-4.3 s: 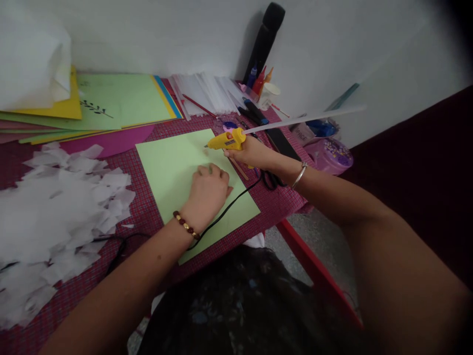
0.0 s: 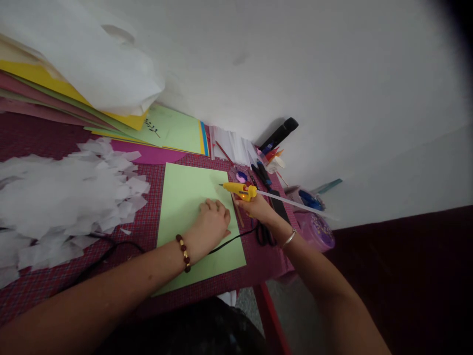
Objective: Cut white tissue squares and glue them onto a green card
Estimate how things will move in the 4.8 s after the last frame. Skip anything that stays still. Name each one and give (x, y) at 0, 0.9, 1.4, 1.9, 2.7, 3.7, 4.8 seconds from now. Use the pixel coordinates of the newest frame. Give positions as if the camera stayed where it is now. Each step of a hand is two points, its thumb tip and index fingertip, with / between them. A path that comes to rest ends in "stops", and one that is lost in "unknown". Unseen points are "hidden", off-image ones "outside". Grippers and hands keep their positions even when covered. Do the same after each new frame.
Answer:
left hand: (227, 230)/(224, 212) (228, 230)/(225, 212) (228, 229)/(224, 212) (228, 229)/(224, 212) (227, 228)/(224, 212) (227, 227)/(224, 211) (276, 223)/(275, 223)

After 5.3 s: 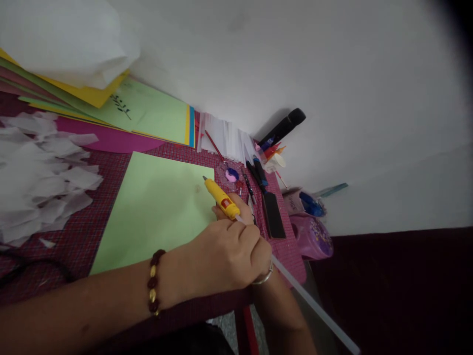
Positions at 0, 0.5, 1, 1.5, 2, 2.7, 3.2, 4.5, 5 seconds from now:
left hand: (253, 241)/(252, 252) (261, 265)/(269, 253) (266, 263)/(271, 255) (255, 243)/(259, 241) (247, 233)/(247, 235) (245, 226)/(245, 226) (275, 276)/(296, 253) (189, 327)/(204, 309) unknown

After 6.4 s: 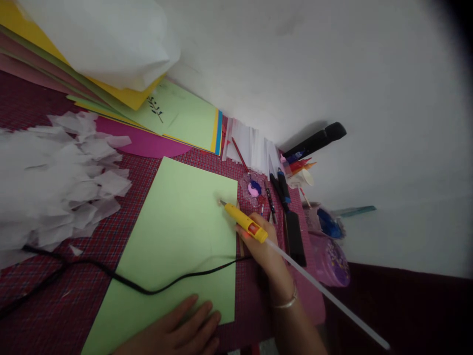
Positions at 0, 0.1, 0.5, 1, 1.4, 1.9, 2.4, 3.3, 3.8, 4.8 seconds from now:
left hand: (203, 351)/(217, 341) (201, 350)/(218, 341) (202, 354)/(218, 342) (202, 353)/(218, 343) outside/(219, 343) outside/(219, 343) outside/(219, 346) outside/(218, 345) outside/(220, 346) outside/(220, 346)

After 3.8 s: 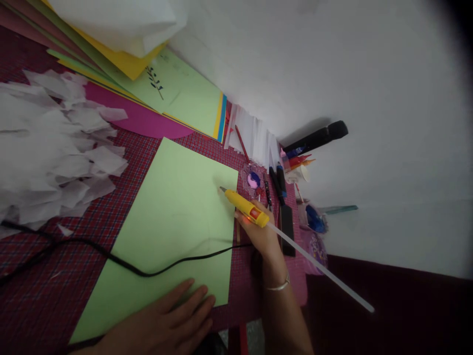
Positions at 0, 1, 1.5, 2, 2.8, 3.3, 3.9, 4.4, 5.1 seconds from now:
yellow hot glue gun: (248, 209) (248, 209) (248, 209) (253, 212) (249, 210) (258, 213) (252, 211) (252, 211) (247, 210)
left hand: (195, 344)/(214, 324) (192, 343)/(213, 325) (195, 344)/(212, 325) (191, 346)/(212, 325) (194, 353)/(211, 326) (191, 349)/(212, 325) outside/(213, 326) (187, 354)/(211, 327) outside/(211, 328)

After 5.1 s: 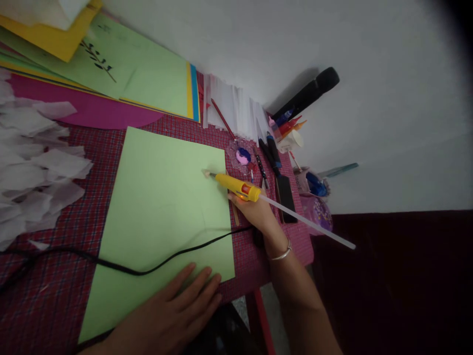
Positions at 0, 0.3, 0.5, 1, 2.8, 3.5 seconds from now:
yellow hot glue gun: (239, 188) (232, 192) (255, 182) (260, 183) (376, 225) (384, 218)
left hand: (204, 328)/(222, 301) (201, 328)/(223, 302) (202, 331)/(221, 302) (197, 317)/(221, 300) (190, 321)/(214, 277) unknown
right hand: (229, 195)/(232, 193) (226, 201)/(232, 200) (237, 191)/(241, 190) (259, 197)/(252, 203) (405, 250)/(361, 248) (386, 225)/(380, 229)

